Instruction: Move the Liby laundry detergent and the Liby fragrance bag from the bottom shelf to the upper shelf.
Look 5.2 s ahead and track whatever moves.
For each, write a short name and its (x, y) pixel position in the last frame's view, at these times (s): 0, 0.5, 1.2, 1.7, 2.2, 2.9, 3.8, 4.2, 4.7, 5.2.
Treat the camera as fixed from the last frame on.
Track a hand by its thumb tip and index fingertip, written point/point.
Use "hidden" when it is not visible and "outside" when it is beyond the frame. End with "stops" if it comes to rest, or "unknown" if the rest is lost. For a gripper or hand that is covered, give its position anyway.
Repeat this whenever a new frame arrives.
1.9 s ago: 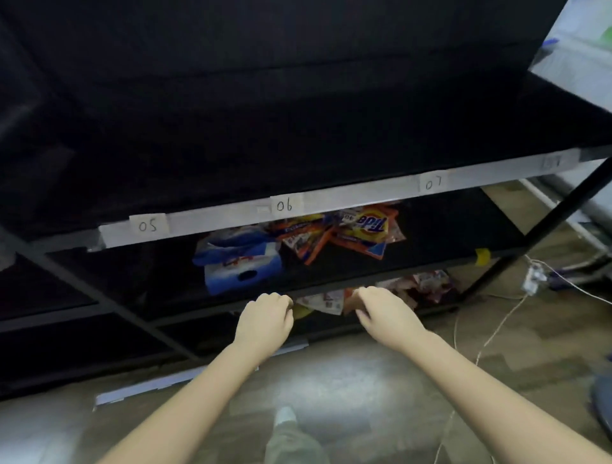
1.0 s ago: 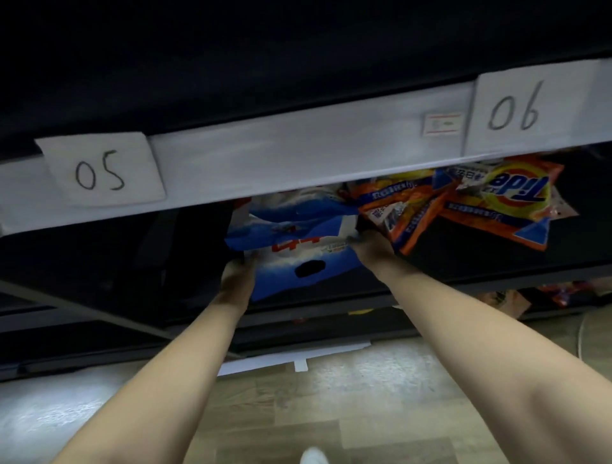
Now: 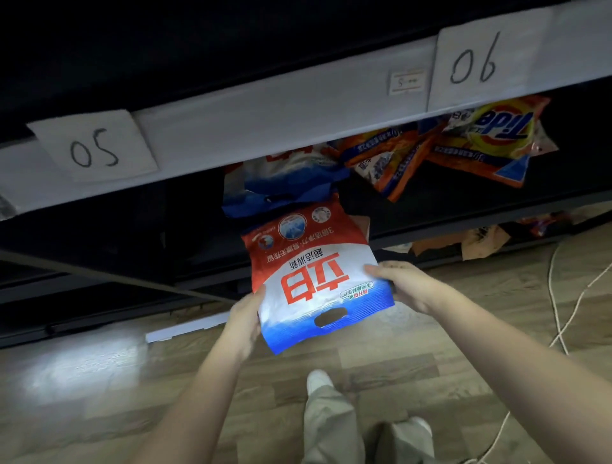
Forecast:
red, white and blue Liby detergent bag: (315, 274) (312, 268) (256, 280) (245, 326) (335, 352) hidden hidden hidden hidden hidden
pink Liby fragrance pouch: (361, 228) (361, 228) (332, 239) (330, 241) (330, 241) (330, 241) hidden hidden hidden hidden
left hand: (269, 285)/(275, 292) (277, 257)/(275, 265) (259, 234)/(255, 231) (291, 287)/(273, 287) (393, 309)/(379, 296) unknown
right hand: (363, 269)/(362, 277) (354, 243)/(353, 257) (361, 235)/(359, 251) (381, 247)/(392, 248) (391, 313)/(380, 280) unknown

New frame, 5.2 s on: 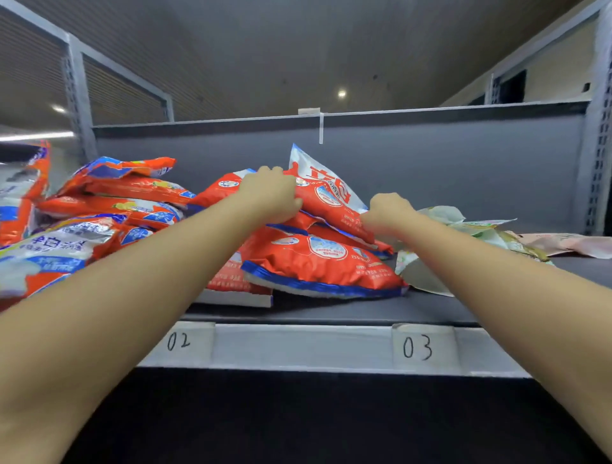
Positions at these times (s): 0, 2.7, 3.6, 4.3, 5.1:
pink Liby fragrance pouch: hidden outside outside outside (582, 220)
left hand: (298, 189)/(286, 183) outside outside outside (554, 198)/(549, 196)
right hand: (368, 212)/(375, 220) outside unknown

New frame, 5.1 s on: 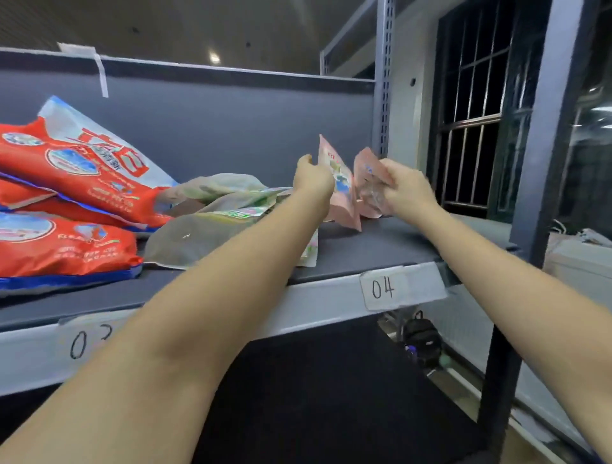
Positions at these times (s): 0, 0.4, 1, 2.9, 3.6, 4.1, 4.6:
pink Liby fragrance pouch: (338, 184) (351, 212) (351, 224) stops
pink Liby fragrance pouch: (371, 182) (371, 215) (374, 227) stops
left hand: (319, 164)/(322, 163) (331, 203)/(324, 220) outside/(322, 449) outside outside outside unknown
right hand: (384, 188)/(366, 171) (374, 227)/(367, 213) outside/(358, 444) outside outside outside unknown

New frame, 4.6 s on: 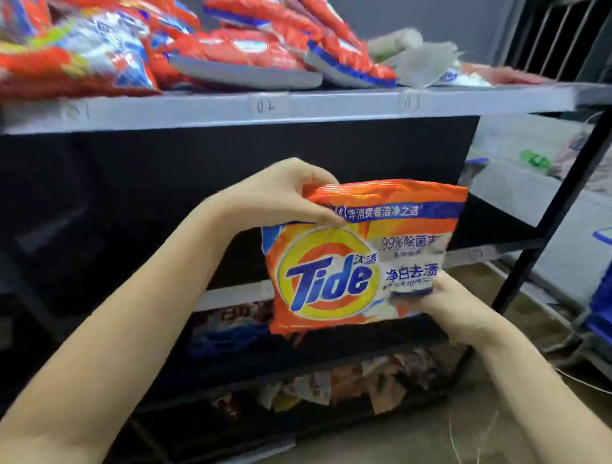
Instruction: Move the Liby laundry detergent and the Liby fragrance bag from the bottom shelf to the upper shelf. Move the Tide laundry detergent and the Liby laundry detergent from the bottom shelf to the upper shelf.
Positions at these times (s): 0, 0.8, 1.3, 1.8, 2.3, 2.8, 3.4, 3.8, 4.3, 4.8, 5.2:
orange Tide detergent bag: (361, 255) (177, 5) outside outside outside outside stops
red, white and blue Liby detergent bag: hidden hidden hidden hidden hidden hidden hidden hidden (222, 341) (223, 345) (216, 372)
left hand: (350, 220)/(351, 212) outside outside outside outside outside/(120, 3) (237, 292)/(244, 290) (247, 373)/(252, 375) (200, 364)/(200, 367) (208, 345)/(205, 346) (238, 389)/(239, 386)
right hand: (383, 308)/(373, 278) (200, 23)/(207, 35) outside outside outside outside (294, 289)/(288, 272) (314, 381)/(311, 373) (261, 367)/(263, 366) (252, 357)/(250, 363) (245, 371)/(247, 373)

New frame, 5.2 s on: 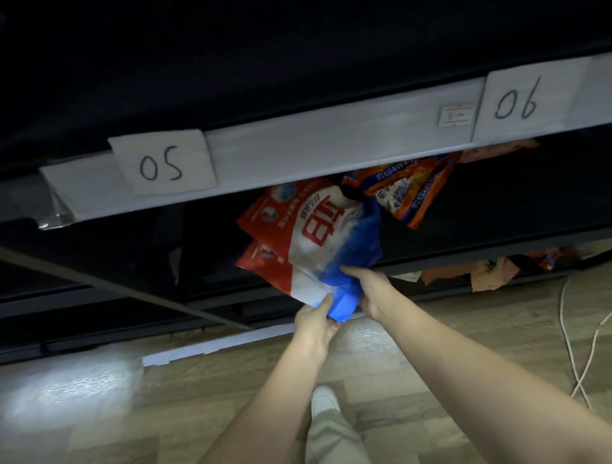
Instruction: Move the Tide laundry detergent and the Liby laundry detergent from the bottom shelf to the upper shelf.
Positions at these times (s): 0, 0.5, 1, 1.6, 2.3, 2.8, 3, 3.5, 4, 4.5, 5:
red, white and blue Liby detergent bag: (296, 274) (295, 279) (341, 269) (480, 323) hidden hidden hidden hidden hidden hidden hidden
left hand: (332, 295)/(332, 290) (328, 294)/(334, 296) (302, 280)/(311, 277) (440, 354)/(424, 338) unknown
right hand: (338, 269)/(338, 267) (335, 291)/(328, 273) (367, 264)/(352, 247) (434, 334)/(440, 332) unknown

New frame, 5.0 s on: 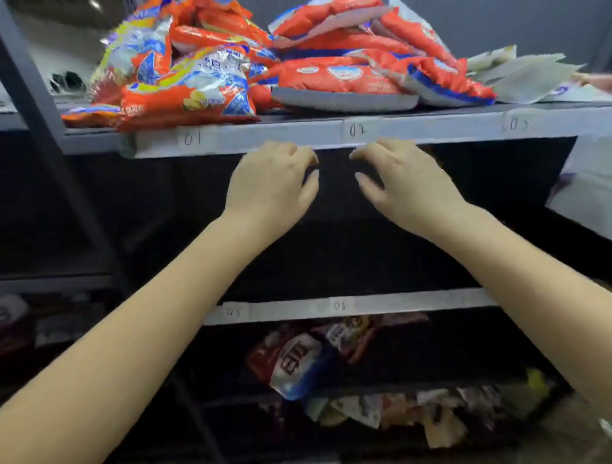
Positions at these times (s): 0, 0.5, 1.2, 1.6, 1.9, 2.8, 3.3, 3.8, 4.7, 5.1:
red, white and blue Liby detergent bag: (290, 360) (290, 360) (289, 359) (301, 362) (323, 371) (487, 304) (393, 168) outside (325, 8) (324, 6)
left hand: (316, 166)/(308, 162) (294, 364)/(294, 362) (291, 400)/(295, 388) (313, 381)/(313, 386) (335, 381)/(333, 394) (405, 314)/(397, 283) (329, 180)/(333, 172) outside (302, 23)/(295, 11) (361, 183)/(363, 166)
right hand: (357, 169)/(352, 148) (355, 378)/(352, 368) (338, 426)/(335, 421) (316, 437)/(326, 411) (325, 422)/(324, 413) (531, 342)/(513, 322) (438, 281)/(432, 230) outside (387, 28)/(387, 14) (394, 182)/(394, 161)

